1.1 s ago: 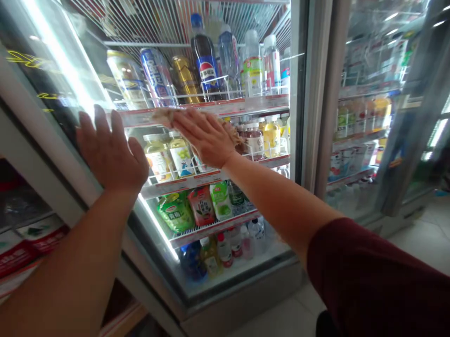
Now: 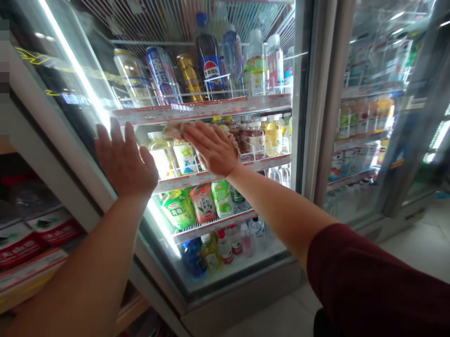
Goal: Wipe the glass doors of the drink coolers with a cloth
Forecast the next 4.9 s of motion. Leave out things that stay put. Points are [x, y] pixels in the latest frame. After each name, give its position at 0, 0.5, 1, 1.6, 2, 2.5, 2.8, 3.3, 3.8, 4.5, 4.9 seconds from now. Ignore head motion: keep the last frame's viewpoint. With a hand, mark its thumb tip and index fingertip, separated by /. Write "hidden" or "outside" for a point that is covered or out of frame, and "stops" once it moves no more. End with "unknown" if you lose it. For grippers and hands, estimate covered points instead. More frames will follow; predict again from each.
beige patterned cloth: [202, 137] [201, 145] [195, 162] [259, 149] [274, 85] [217, 55] [194, 71] [175, 213] [281, 148] [186, 183] [147, 179]
left hand: [148, 152]/[128, 124] [152, 163]/[135, 138] [156, 170]/[142, 147] [157, 173]/[142, 149] [159, 173]/[143, 149] [158, 173]/[139, 150] [143, 173]/[129, 148] [111, 185]/[91, 156] [171, 186]/[150, 165] [205, 211]/[195, 184] [187, 178]/[164, 160]
right hand: [200, 147]/[182, 135] [202, 155]/[181, 142] [198, 167]/[178, 163] [249, 157]/[243, 137] [268, 103]/[267, 77] [204, 71]/[190, 22] [187, 89]/[171, 57] [178, 218]/[158, 226] [272, 161]/[278, 143] [189, 206]/[187, 177] [258, 167]/[253, 152]

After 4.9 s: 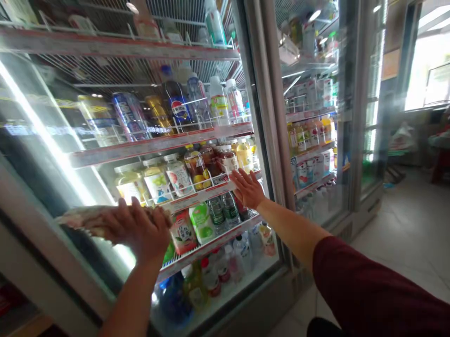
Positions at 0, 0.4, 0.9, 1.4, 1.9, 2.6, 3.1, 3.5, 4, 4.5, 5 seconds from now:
beige patterned cloth: [112, 221] [160, 220] [176, 208] [179, 223] [186, 224] [158, 197] [136, 221] [179, 242] [209, 234] [221, 226] [184, 241]
left hand: [160, 211]/[133, 197] [173, 228]/[165, 210] [187, 217]/[190, 199] [187, 232]/[199, 216] [193, 234]/[205, 219] [174, 208]/[169, 186] [156, 227]/[145, 207] [187, 247]/[193, 230] [215, 242]/[223, 224] [225, 235]/[231, 217] [190, 246]/[186, 227]

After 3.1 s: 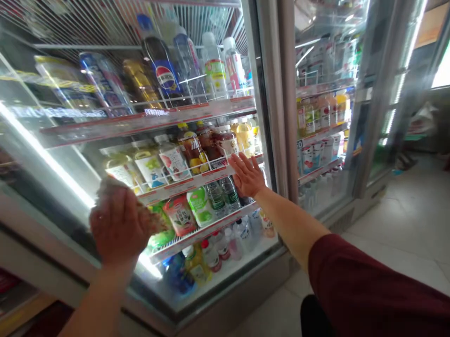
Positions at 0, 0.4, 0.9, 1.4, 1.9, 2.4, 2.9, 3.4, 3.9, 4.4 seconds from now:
beige patterned cloth: [125, 208] [175, 227] [206, 220] [218, 212] [180, 228] [137, 239] [121, 211] [147, 183] [185, 187] [203, 199]
left hand: [149, 214]/[133, 193] [184, 232]/[189, 215] [212, 228]/[220, 211] [223, 221]/[229, 204] [187, 231]/[180, 213] [157, 241]/[139, 226] [148, 217]/[126, 199] [169, 191]/[150, 171] [194, 194]/[192, 175] [208, 207]/[210, 188]

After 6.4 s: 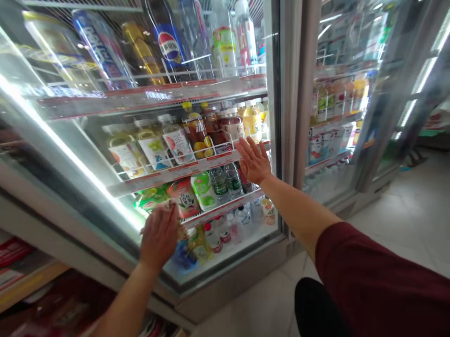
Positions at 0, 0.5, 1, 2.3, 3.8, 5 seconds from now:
beige patterned cloth: [165, 221] [187, 192] [196, 180] [220, 158] [199, 182] [210, 148]
left hand: [174, 222]/[174, 204] [194, 198]/[193, 180] [207, 184]/[205, 164] [167, 174]/[162, 150] [147, 177]/[133, 152] [147, 177]/[133, 152]
right hand: [239, 160]/[233, 144] [239, 160]/[232, 143] [238, 160]/[231, 143] [219, 170]/[214, 148] [200, 192]/[192, 186] [211, 155]/[196, 139]

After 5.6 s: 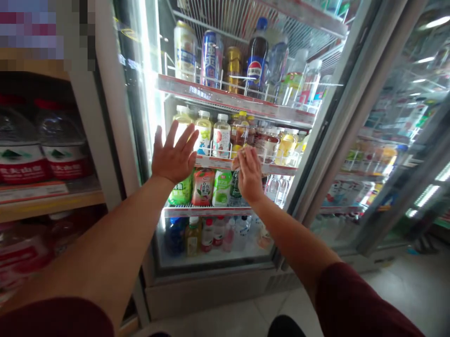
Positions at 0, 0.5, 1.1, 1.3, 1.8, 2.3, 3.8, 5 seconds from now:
beige patterned cloth: [244, 160] [234, 169] [222, 181] [248, 153] [256, 163] [262, 175] [294, 187] [246, 176]
right hand: [241, 169]/[236, 150] [236, 173]/[229, 155] [223, 189]/[208, 179] [245, 161]/[241, 142] [254, 170]/[252, 152] [261, 179]/[257, 164] [289, 187]/[291, 175] [244, 181]/[234, 167]

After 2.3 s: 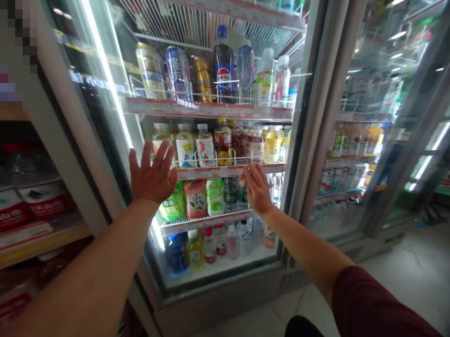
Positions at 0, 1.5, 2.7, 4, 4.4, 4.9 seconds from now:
beige patterned cloth: [250, 179] [285, 184] [234, 182] [212, 180] [208, 177] [205, 176]
right hand: [249, 182]/[242, 169] [280, 185]/[281, 172] [233, 188]/[219, 175] [211, 186]/[195, 180] [208, 180]/[192, 174] [202, 181]/[187, 174]

